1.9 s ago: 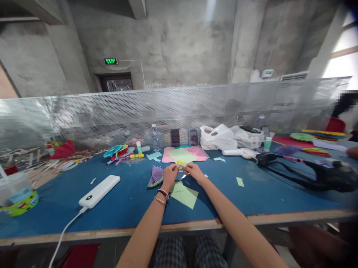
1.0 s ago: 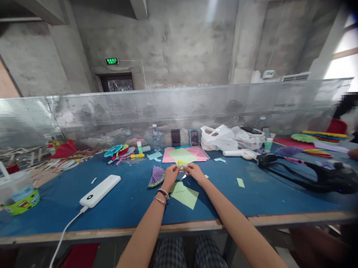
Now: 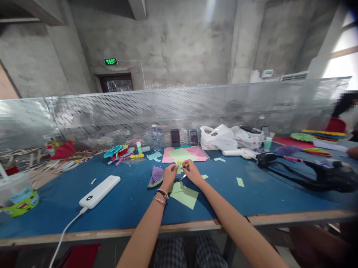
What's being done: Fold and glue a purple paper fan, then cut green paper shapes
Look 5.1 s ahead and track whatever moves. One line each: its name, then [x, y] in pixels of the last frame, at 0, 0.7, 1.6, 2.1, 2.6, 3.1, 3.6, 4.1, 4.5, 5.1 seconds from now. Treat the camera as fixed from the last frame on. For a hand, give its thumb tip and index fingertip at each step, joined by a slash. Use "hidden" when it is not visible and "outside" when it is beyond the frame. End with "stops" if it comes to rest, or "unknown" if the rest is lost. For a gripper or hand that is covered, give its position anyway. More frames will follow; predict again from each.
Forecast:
left hand: [179, 166]/[179, 166] [183, 168]/[183, 169] [184, 169]/[184, 170] [184, 170]/[183, 169] [185, 170]/[183, 170] [185, 171]/[185, 171] [185, 171]/[185, 172] [185, 171]/[185, 171] [185, 171]/[185, 171] [183, 168]/[183, 170]

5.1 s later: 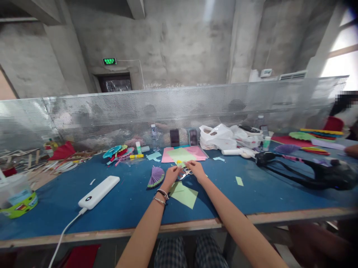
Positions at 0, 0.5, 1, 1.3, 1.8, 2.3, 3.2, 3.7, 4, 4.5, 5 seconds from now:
right hand: [185, 163]/[184, 163] [179, 168]/[179, 166] [181, 166]/[181, 165] [182, 165]/[182, 164] [182, 164]/[182, 163] [184, 162]/[183, 161] [181, 165]/[180, 165] stops

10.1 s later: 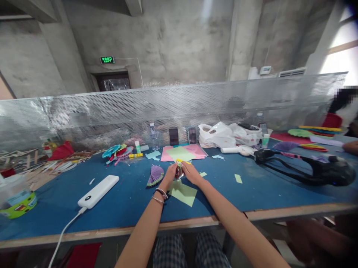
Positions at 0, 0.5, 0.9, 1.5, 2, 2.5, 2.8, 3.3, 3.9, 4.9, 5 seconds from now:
small light green paper piece: [180, 165] [182, 163] [180, 165] [180, 164] [179, 164] [178, 165] [174, 170] [173, 168] [169, 167] stops
left hand: [181, 165]/[182, 166] [181, 164]/[182, 164] [181, 165]/[181, 163] [182, 166]/[182, 164] [181, 165]/[181, 163] [181, 165]/[181, 164] [177, 166]/[176, 165] [175, 166]/[174, 164] [172, 163]/[171, 163] stops
right hand: [179, 168]/[178, 167] [182, 163]/[183, 162] [181, 165]/[183, 164] [182, 165]/[184, 163] [182, 165]/[183, 163] [183, 166]/[184, 163] [185, 169]/[186, 165] [185, 172]/[185, 167] stops

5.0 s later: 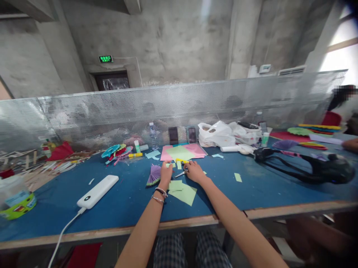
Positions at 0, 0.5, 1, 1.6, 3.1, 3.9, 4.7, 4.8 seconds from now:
small light green paper piece: [168, 165] [171, 166] [170, 165] [165, 162] [167, 167] [172, 172] [176, 172] [178, 173]
small metal scissors: [183, 173] [182, 172] [183, 172] [186, 167] [189, 171] [190, 174] stops
left hand: [172, 162]/[171, 162] [174, 163]/[172, 162] [174, 163]/[173, 162] [167, 161]/[167, 159] [169, 168]/[171, 164] [174, 176]/[177, 168] [179, 178]/[183, 168] [180, 179]/[184, 168]
right hand: [185, 171]/[186, 167] [185, 171]/[186, 167] [185, 171]/[186, 166] [185, 168]/[185, 165] [187, 170]/[186, 174] [188, 176]/[189, 179] [188, 178]/[188, 181] [188, 179]/[188, 181]

